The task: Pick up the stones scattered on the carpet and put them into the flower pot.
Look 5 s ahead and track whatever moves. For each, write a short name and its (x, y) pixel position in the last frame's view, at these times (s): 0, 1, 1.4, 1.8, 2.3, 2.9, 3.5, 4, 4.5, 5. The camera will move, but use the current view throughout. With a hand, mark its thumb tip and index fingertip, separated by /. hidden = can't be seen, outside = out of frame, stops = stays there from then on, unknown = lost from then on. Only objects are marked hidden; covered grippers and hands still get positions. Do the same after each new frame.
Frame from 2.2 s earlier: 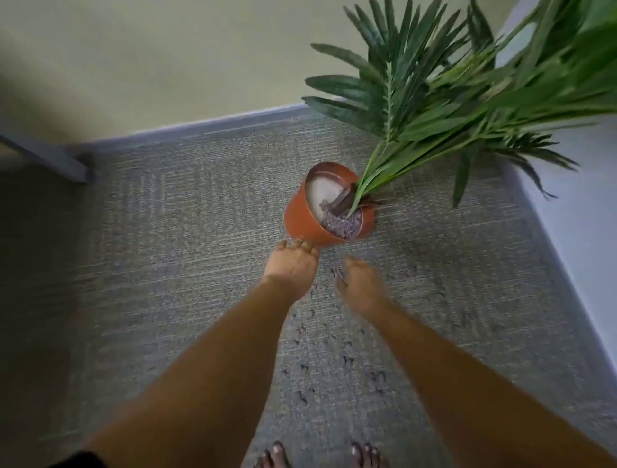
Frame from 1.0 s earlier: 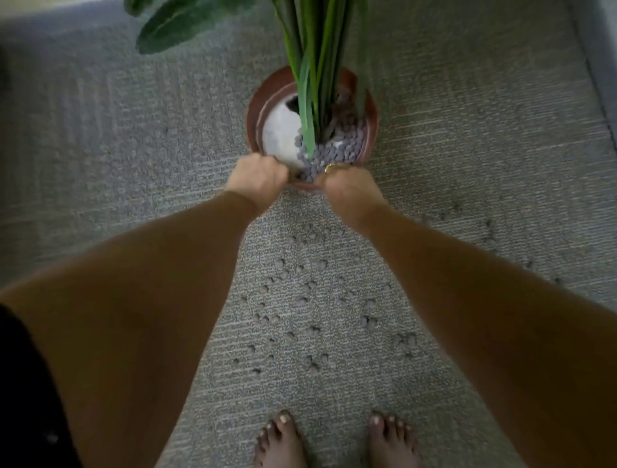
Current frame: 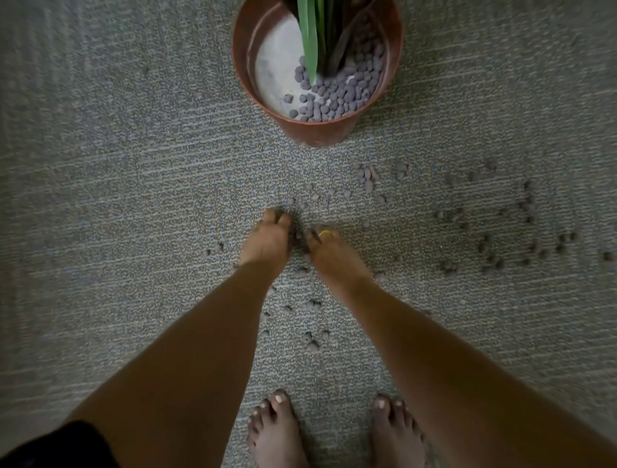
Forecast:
handful of gray stones: hidden hidden hidden hidden (322, 214) (370, 90) hidden hidden hidden hidden
handful of gray stones: hidden hidden hidden hidden hidden hidden hidden hidden (353, 271) (356, 158)
left hand: (282, 242)/(288, 215) (291, 88)/(284, 70) (278, 188)/(286, 177) (292, 205)/(298, 199) (304, 222)/(307, 222) (289, 82)/(284, 69) (270, 221)/(274, 198) (297, 275)/(303, 244) (285, 273)/(295, 245) (267, 236)/(274, 226)
right hand: (317, 248)/(305, 221) (341, 103)/(348, 87) (329, 195)/(329, 182) (327, 199)/(305, 173) (328, 212)/(316, 209) (354, 87)/(351, 73) (336, 120)/(334, 93) (331, 263)/(321, 232) (359, 269)/(347, 263) (333, 156)/(334, 148)

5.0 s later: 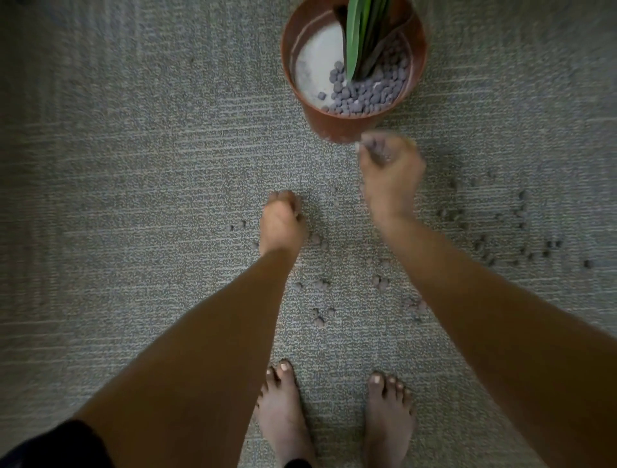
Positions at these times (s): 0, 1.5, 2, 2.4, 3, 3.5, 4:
handful of gray stones: hidden hidden (376, 168) (380, 94) hidden hidden hidden
handful of gray stones: hidden hidden (305, 162) (346, 97) hidden hidden hidden
handful of gray stones: hidden hidden hidden hidden hidden (323, 282) (335, 247)
left hand: (291, 214)/(297, 205) (303, 232)/(311, 224) (321, 161)/(321, 160) (340, 107)/(350, 98) (342, 283)/(346, 247) (319, 287)/(326, 283) (335, 258)/(341, 255)
right hand: (360, 146)/(361, 140) (332, 245)/(320, 238) (361, 163)/(363, 151) (378, 93)/(379, 63) (361, 257)/(366, 228) (364, 294)/(359, 264) (375, 264)/(368, 258)

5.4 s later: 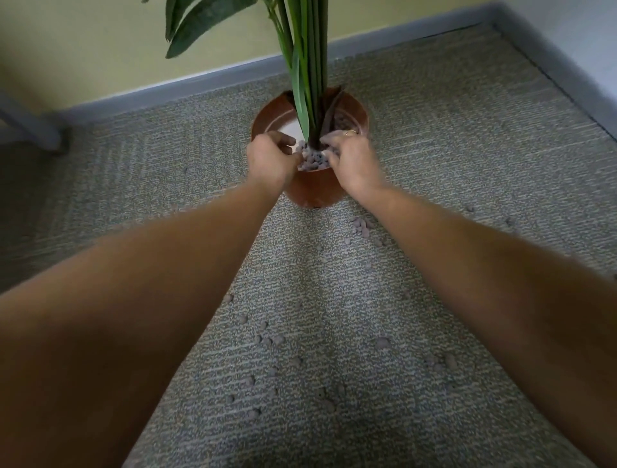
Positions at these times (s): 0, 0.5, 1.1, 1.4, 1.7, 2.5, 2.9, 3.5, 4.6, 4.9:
handful of gray stones: hidden hidden (254, 325) (253, 326) (254, 324) (252, 323) (249, 323) (255, 301) hidden hidden
left hand: (299, 155)/(293, 146) (282, 301)/(278, 297) (258, 337)/(260, 323) (256, 338)/(257, 327) (260, 339)/(258, 323) (258, 340)/(259, 324) (260, 338)/(257, 327) (266, 303)/(266, 301) (292, 390)/(288, 349) (299, 375)/(307, 353)
right hand: (328, 149)/(324, 135) (304, 185)/(292, 178) (275, 346)/(255, 344) (271, 340)/(257, 344) (272, 338)/(265, 343) (262, 349)/(254, 346) (266, 341)/(252, 345) (279, 246)/(274, 237) (320, 414)/(296, 391) (339, 397)/(308, 395)

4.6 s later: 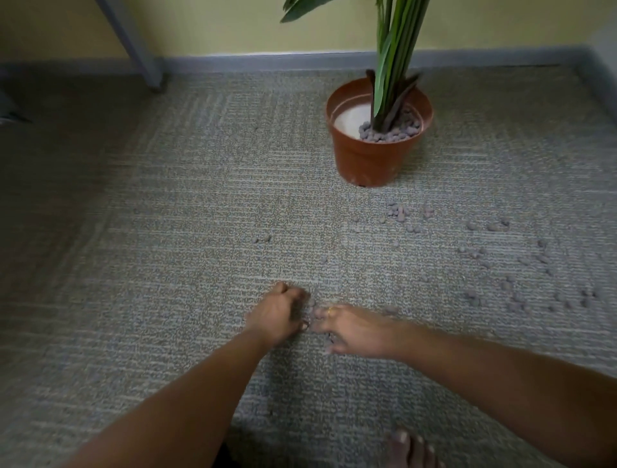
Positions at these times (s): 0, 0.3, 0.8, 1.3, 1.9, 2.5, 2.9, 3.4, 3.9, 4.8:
handful of gray stones: hidden (327, 328) (346, 328) (400, 168) (398, 125) hidden hidden hidden hidden hidden
handful of gray stones: hidden hidden hidden (350, 156) (351, 118) hidden hidden hidden hidden hidden
handful of gray stones: hidden hidden hidden hidden hidden (268, 308) (266, 316) (264, 298) (360, 138) hidden
left hand: (303, 321)/(307, 289) (312, 312)/(323, 297) (293, 291)/(298, 286) (361, 166)/(361, 162) (357, 127)/(354, 111) (270, 320)/(273, 295) (263, 312)/(275, 293) (260, 305)/(270, 303) (367, 147)/(366, 141) (290, 287)/(295, 280)
right hand: (323, 344)/(306, 323) (342, 337)/(315, 330) (350, 321)/(336, 325) (384, 175)/(384, 166) (392, 122)/(394, 108) (289, 330)/(270, 321) (292, 343)/(254, 337) (302, 320)/(310, 327) (394, 147)/(391, 137) (295, 340)/(288, 339)

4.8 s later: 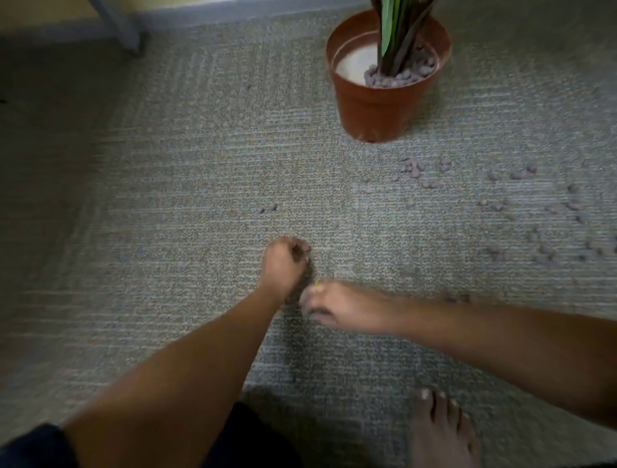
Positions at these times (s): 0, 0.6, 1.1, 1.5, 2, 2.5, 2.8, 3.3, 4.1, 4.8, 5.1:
handful of gray stones: (299, 253) (277, 284) hidden hidden hidden (320, 218) (331, 199) (341, 145) (384, 82) hidden hidden
left hand: (301, 258)/(307, 250) (278, 288)/(284, 279) (276, 231)/(276, 211) (284, 224)/(276, 198) (264, 217)/(275, 213) (316, 216)/(327, 212) (326, 199)/(334, 190) (342, 145)/(349, 136) (380, 80)/(391, 74) (361, 194)/(367, 191) (367, 187)/(373, 188)
right hand: (311, 311)/(303, 311) (309, 382)/(285, 383) (344, 265)/(317, 251) (354, 237)/(334, 214) (397, 279)/(384, 255) (404, 242)/(400, 242) (362, 223)/(347, 221) (378, 195)/(370, 193) (424, 70)/(419, 52) (419, 202)/(405, 177) (420, 210)/(406, 204)

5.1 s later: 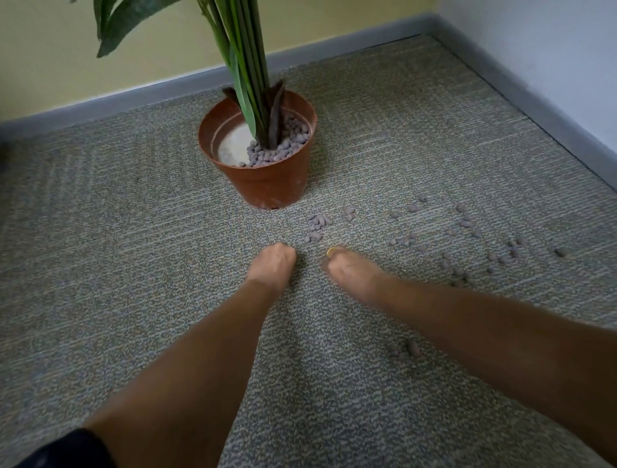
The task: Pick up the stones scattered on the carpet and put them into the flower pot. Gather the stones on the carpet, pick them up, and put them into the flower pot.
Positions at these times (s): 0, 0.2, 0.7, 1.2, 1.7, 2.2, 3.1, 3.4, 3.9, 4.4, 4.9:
handful of gray stones: hidden (329, 253) (293, 177) (284, 147) hidden hidden hidden hidden hidden hidden hidden
handful of gray stones: hidden hidden hidden hidden hidden (323, 231) (342, 230) (315, 173) (289, 141) hidden hidden
handful of gray stones: hidden hidden hidden hidden hidden hidden (291, 242) (268, 171) (255, 152) hidden hidden
left hand: (280, 258)/(288, 256) (282, 260)/(290, 258) (287, 224)/(289, 227) (252, 156)/(250, 150) (311, 222)/(318, 223) (314, 242)/(321, 230) (301, 237)/(298, 233) (276, 169)/(272, 162) (250, 149)/(254, 138) (334, 276)/(324, 252) (347, 330)/(330, 290)
right hand: (338, 267)/(325, 263) (337, 257)/(324, 256) (288, 180)/(283, 167) (276, 153)/(270, 126) (345, 227)/(344, 207) (327, 231)/(316, 206) (339, 233)/(334, 233) (301, 176)/(302, 167) (285, 141)/(286, 125) (345, 261)/(340, 246) (367, 338)/(357, 315)

